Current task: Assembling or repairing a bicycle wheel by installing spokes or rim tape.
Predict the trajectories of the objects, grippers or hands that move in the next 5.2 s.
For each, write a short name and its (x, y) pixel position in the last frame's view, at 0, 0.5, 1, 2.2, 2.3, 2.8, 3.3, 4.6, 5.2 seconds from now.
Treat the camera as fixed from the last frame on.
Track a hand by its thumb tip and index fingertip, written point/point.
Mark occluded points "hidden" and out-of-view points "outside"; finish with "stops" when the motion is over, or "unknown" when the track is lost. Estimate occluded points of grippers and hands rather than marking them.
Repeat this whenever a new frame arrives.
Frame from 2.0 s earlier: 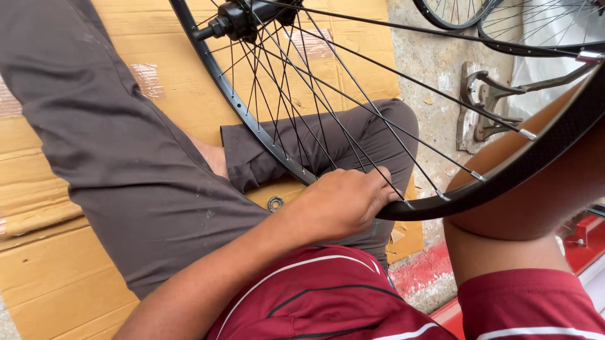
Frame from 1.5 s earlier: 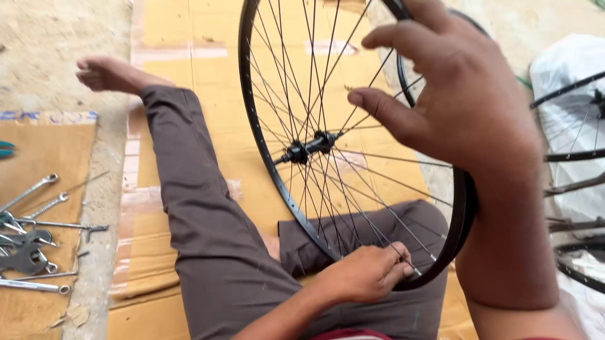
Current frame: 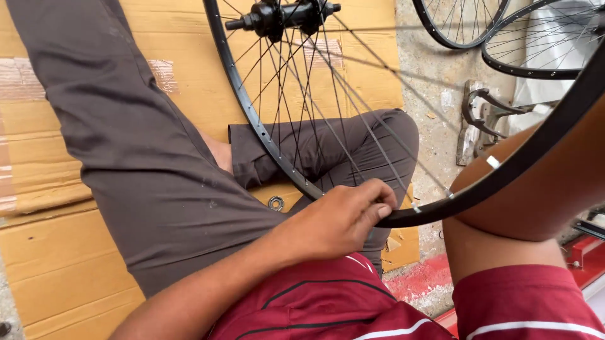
black spoked bicycle wheel: (288, 17) (293, 21) (225, 66) (326, 32) (329, 22) (349, 31) (353, 36) (350, 26) (342, 40)
round silver spoke wrench: (276, 203) (276, 203) (276, 203) (257, 194) (245, 176) (259, 66) (247, 75) (177, 58) (184, 61)
left hand: (384, 207)/(388, 201) (410, 206)/(397, 203) (218, 156)/(218, 140) (145, 51)/outside (149, 51)/outside (162, 80)/(133, 7) (128, 102)/(109, 41) (128, 85)/(115, 38) (134, 85)/(126, 45)

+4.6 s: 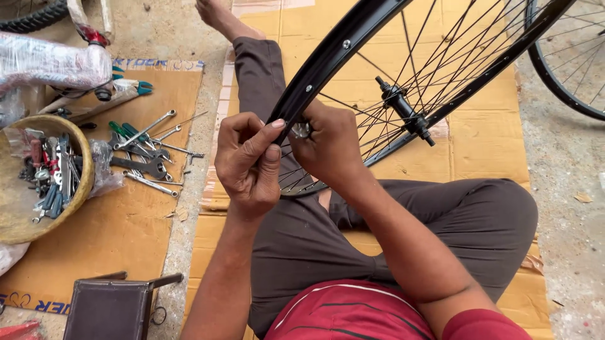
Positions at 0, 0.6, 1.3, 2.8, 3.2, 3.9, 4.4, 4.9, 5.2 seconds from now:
black spoked bicycle wheel: (404, 110) (398, 118) (386, 125) (386, 121) (387, 113) (388, 117) (389, 121) (373, 123) (352, 135)
round silver spoke wrench: (302, 129) (300, 133) (295, 138) (293, 130) (287, 118) (277, 137) (285, 140) (286, 147) (282, 145)
left hand: (279, 141)/(277, 121) (282, 142)/(282, 124) (282, 141)/(282, 124) (277, 139)/(277, 123) (279, 157)/(267, 133) (281, 154)/(271, 125) (282, 156)/(270, 128) (289, 155)/(279, 129) (288, 157)/(274, 132)
right hand: (290, 126)/(291, 97) (295, 129)/(302, 100) (296, 130)/(295, 107) (287, 124)/(296, 86) (301, 132)/(307, 113) (289, 131)/(297, 111) (293, 131)/(295, 116) (305, 127)/(310, 115) (301, 123)/(304, 119)

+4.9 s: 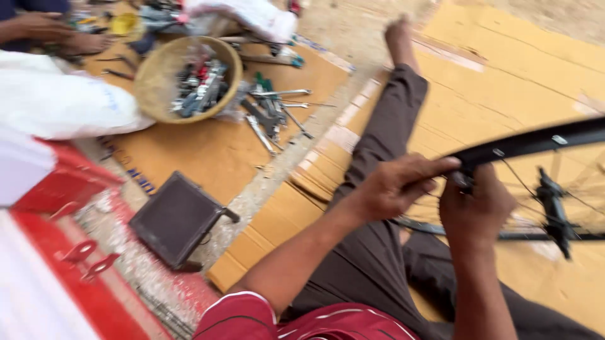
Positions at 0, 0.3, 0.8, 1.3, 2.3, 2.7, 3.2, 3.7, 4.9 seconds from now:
black spoked bicycle wheel: (554, 210) (530, 207) (532, 208) (572, 205) (576, 206) (573, 220) stops
round silver spoke wrench: (462, 180) (466, 175) (464, 171) (462, 176) (472, 170) (461, 175) (455, 175) (459, 173) (450, 184)
left hand: (433, 187)/(450, 162) (438, 188)/(448, 162) (433, 182)/(447, 158) (433, 182)/(451, 160) (429, 187)/(441, 159) (445, 185)/(467, 150) (440, 183)/(463, 155) (444, 182)/(467, 159) (446, 184)/(470, 162)
right hand: (453, 173)/(470, 166) (454, 168)/(462, 166) (443, 172)/(466, 161) (452, 170)/(474, 157) (450, 185)/(477, 176) (463, 172)/(469, 159) (447, 168)/(458, 160) (443, 181)/(468, 166) (444, 173)/(456, 164)

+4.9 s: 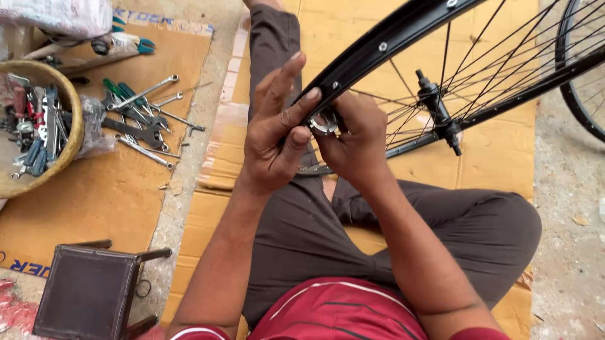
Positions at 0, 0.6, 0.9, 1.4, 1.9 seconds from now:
black spoked bicycle wheel: (438, 111) (442, 109) (443, 109) (446, 104) (491, 115)
round silver spoke wrench: (323, 122) (322, 122) (321, 97) (319, 40) hidden
left hand: (311, 131)/(323, 92) (308, 135)/(320, 96) (307, 136)/(319, 95) (298, 123)/(317, 110) (458, 217)/(475, 232)
right hand: (316, 110)/(320, 96) (325, 123)/(326, 109) (317, 115)/(316, 102) (334, 118)/(337, 103) outside

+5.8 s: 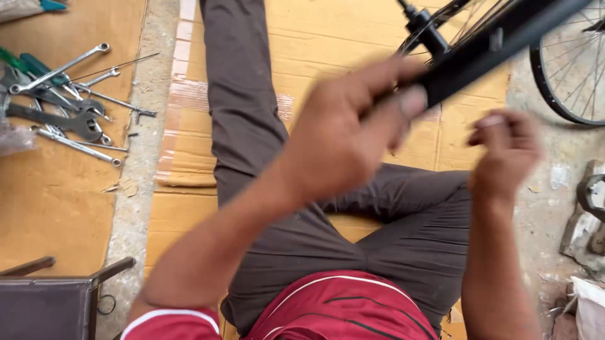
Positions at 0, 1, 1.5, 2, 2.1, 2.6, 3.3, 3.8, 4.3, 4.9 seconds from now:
black spoked bicycle wheel: (449, 38) outside outside (430, 78) (438, 95) (444, 86) (448, 83) (447, 85) (446, 87) (440, 88)
round silver spoke wrench: hidden (257, 36) (293, 51) (381, 87) (374, 90) (357, 96) (330, 79) (321, 82) (317, 87) (329, 82)
right hand: (492, 124)/(489, 123) (266, 47)/(272, 49) unknown

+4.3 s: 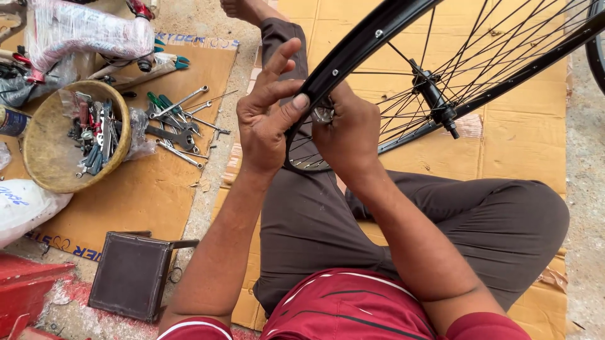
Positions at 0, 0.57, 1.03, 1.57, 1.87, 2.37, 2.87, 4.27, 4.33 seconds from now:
black spoked bicycle wheel: (434, 97) (432, 100) (437, 95) (459, 89) (471, 106) (456, 86) outside (379, 2) (381, 4)
round silver spoke wrench: (322, 113) (326, 107) (332, 105) (406, 88) (342, 84) (342, 84) hidden hidden hidden
left hand: (304, 99)/(306, 83) (303, 102)/(305, 86) (314, 97)/(317, 86) (339, 130)/(336, 95) (332, 122)/(349, 94) (370, 102)/(372, 66) outside outside outside
right hand: (310, 103)/(321, 81) (315, 106)/(333, 78) (317, 107)/(325, 77) (377, 102)/(401, 93) (360, 104)/(356, 89) (379, 78)/(380, 59) (408, 89)/(408, 95) outside outside

